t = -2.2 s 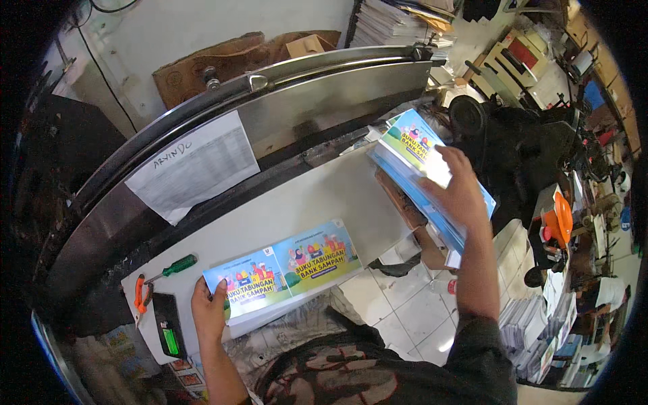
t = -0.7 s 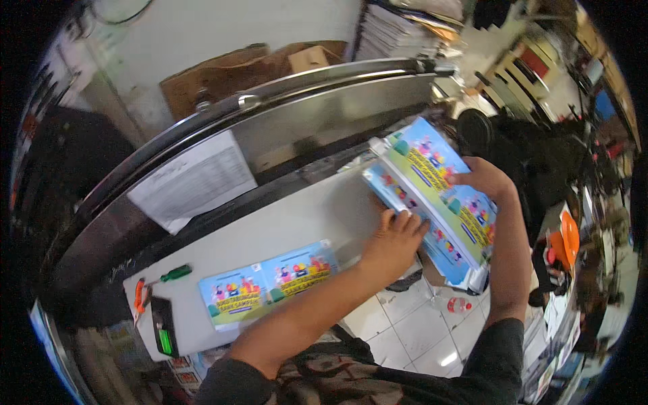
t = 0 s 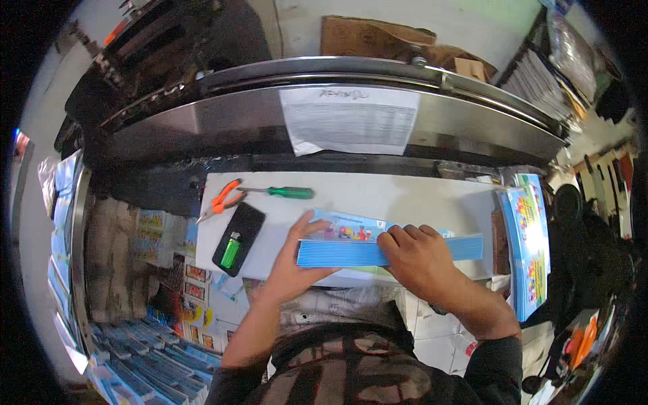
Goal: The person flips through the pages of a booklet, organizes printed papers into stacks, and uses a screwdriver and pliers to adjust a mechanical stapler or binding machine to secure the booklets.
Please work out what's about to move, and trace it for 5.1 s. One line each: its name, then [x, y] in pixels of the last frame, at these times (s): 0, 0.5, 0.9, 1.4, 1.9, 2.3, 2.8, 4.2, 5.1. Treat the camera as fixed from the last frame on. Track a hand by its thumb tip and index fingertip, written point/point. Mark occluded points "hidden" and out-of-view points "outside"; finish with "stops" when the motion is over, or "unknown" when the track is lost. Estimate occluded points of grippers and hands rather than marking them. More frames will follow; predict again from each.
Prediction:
stack of blue booklets: [364, 229] [364, 229] [364, 229] [364, 229] [364, 229] [375, 260] [385, 259] [355, 259] [358, 230]
small batch of blue booklets: [385, 252] [372, 255] [375, 249] [380, 240] [369, 250] hidden hidden hidden hidden
left hand: [335, 272]/[307, 210] [333, 262]/[310, 217] [336, 252]/[320, 222] [326, 212]/[320, 204] [318, 228]/[314, 217] [335, 235]/[326, 222] [318, 253]/[303, 211] [293, 276]/[263, 235] [298, 257]/[278, 236]
right hand: [389, 269]/[389, 242] [397, 259]/[397, 237] [395, 244]/[398, 236] [456, 259]/[467, 237] [450, 279]/[457, 272] [431, 283]/[447, 268] [432, 290]/[445, 263] [427, 263]/[441, 226] [425, 249]/[433, 224]

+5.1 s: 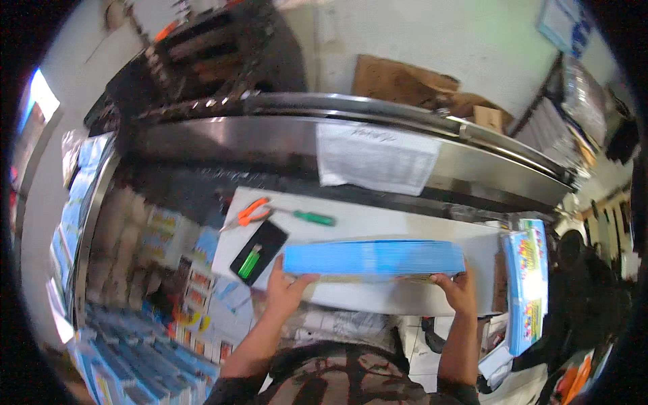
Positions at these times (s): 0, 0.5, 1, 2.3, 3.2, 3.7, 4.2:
stack of blue booklets: [374, 259] [374, 262] [390, 271] [360, 273] [400, 272] [398, 272] [352, 275]
green-handled screwdriver: [308, 217] [308, 217] [308, 217] [308, 217] [306, 221] [247, 193] [245, 204]
left hand: [315, 276]/[298, 255] [360, 292]/[335, 236] [371, 307]/[329, 234] [304, 286]/[304, 251] [327, 234]/[332, 218] [256, 201]/[249, 182] [261, 227]/[257, 199]
right hand: [433, 282]/[442, 259] [401, 285]/[393, 225] [395, 305]/[418, 236] [414, 294]/[428, 262] [454, 284]/[455, 272] [455, 285]/[457, 273] [456, 291]/[458, 283]

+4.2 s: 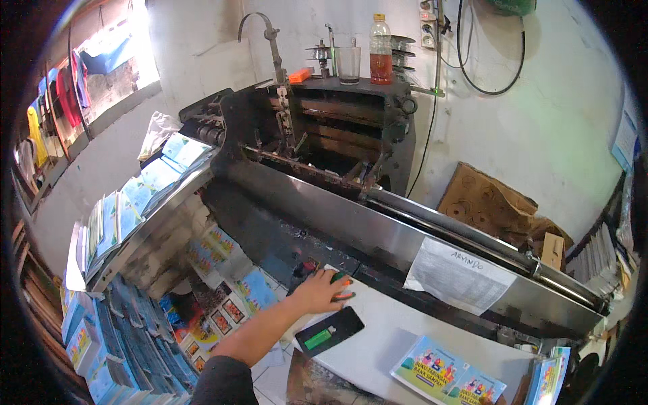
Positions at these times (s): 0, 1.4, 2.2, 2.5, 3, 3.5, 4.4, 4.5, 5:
green-handled screwdriver: [337, 276] [323, 278] stops
blue and yellow booklet: hidden [413, 363] [454, 174] [414, 235] stops
blue and yellow booklet: hidden hidden hidden hidden [371, 353] [381, 350] [376, 240] stops
blue and yellow booklet: hidden hidden hidden hidden hidden hidden [321, 339] [333, 343] [322, 292]
left hand: [342, 302]/[348, 275] [281, 266]/[272, 262] [268, 281]/[269, 284] [270, 282]/[272, 284] [306, 287]/[306, 288] [298, 271]/[302, 281] stops
right hand: [484, 398]/[487, 392] [411, 398]/[422, 376] [499, 216]/[488, 191] [456, 297]/[455, 282] [426, 398]/[438, 369] [491, 361]/[494, 339] [425, 383]/[426, 355] [422, 391]/[423, 357] [525, 292]/[523, 279]

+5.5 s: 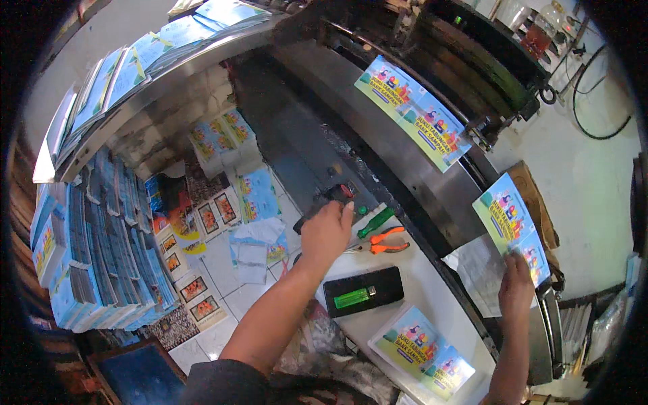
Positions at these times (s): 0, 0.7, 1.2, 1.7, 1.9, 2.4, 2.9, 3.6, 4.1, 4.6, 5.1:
blue and yellow booklet: [511, 229] [410, 111] [410, 111] [410, 111] [410, 111] [410, 111] hidden hidden hidden hidden hidden
blue and yellow booklet: hidden [420, 348] [584, 223] [509, 233] [509, 233] [509, 233] [509, 233] [509, 233] hidden hidden hidden
blue and yellow booklet: hidden hidden hidden hidden [422, 349] [451, 342] [519, 229] [413, 113] stops
blue and yellow booklet: hidden hidden hidden hidden hidden hidden hidden [423, 346] [601, 191] [403, 112] [403, 112]
right hand: [509, 275]/[509, 259] [422, 384]/[440, 353] [593, 275]/[596, 258] [468, 336]/[476, 318] [428, 376]/[441, 353] [502, 349]/[504, 341] [525, 264]/[524, 246] [429, 385]/[441, 359] [589, 259]/[597, 237] [469, 332]/[476, 316] [431, 386]/[443, 355]

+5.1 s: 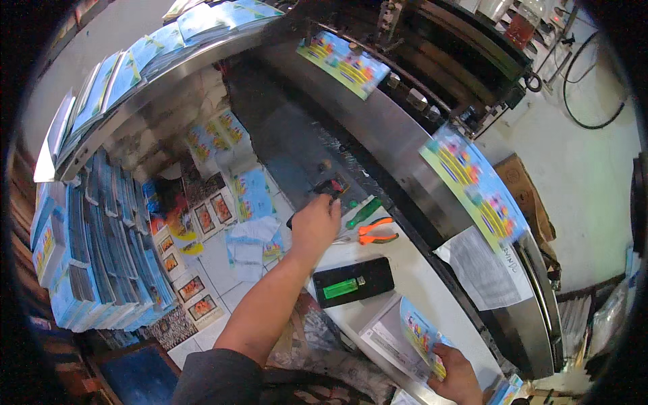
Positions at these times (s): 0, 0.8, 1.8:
blue and yellow booklet: [425, 339] [510, 223] [506, 234]
left hand: [338, 203]/[330, 202] [330, 205]/[322, 204] [405, 267]/[387, 243]
right hand: [426, 380]/[437, 348] [508, 252]/[509, 238] [501, 262]/[511, 228]

